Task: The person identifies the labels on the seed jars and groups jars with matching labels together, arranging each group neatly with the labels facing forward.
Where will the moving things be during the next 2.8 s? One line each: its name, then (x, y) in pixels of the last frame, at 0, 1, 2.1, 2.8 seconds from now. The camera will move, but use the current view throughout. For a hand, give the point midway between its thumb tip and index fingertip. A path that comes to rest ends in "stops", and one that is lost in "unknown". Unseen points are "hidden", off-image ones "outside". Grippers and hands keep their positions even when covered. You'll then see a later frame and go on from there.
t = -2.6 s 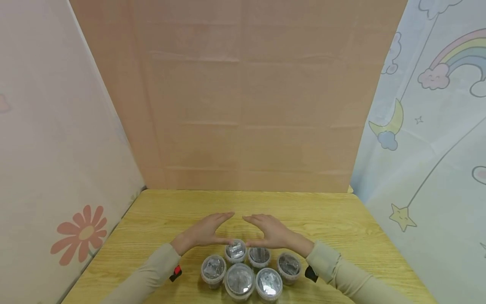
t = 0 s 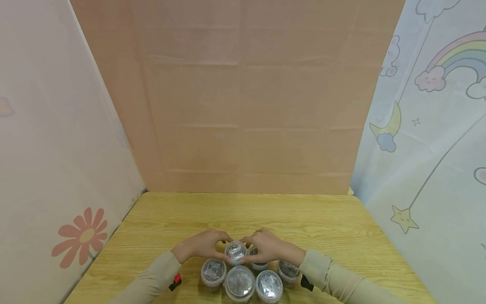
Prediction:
clear seed jar with green label: (236, 253) (236, 250) (237, 239) (240, 234)
left hand: (235, 256) (236, 253) (237, 241) (241, 236)
right hand: (242, 256) (242, 252) (243, 240) (246, 235)

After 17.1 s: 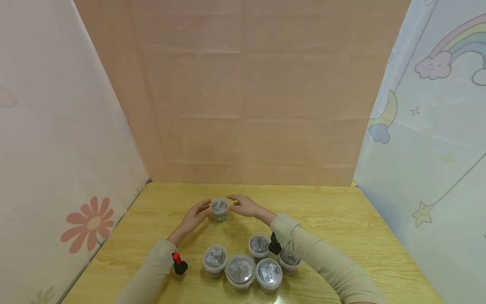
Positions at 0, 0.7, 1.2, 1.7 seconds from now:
right hand: (230, 204) (229, 207) (226, 211) (228, 217)

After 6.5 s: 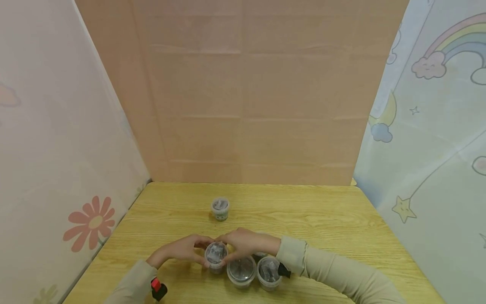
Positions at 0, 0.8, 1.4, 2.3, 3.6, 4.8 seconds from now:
clear seed jar with purple label: (216, 257) (217, 249) (217, 246) (220, 235) (228, 227) (235, 220)
left hand: (216, 257) (216, 249) (216, 245) (218, 233) (225, 223) (233, 217)
right hand: (220, 256) (221, 248) (222, 246) (225, 235) (234, 224) (241, 217)

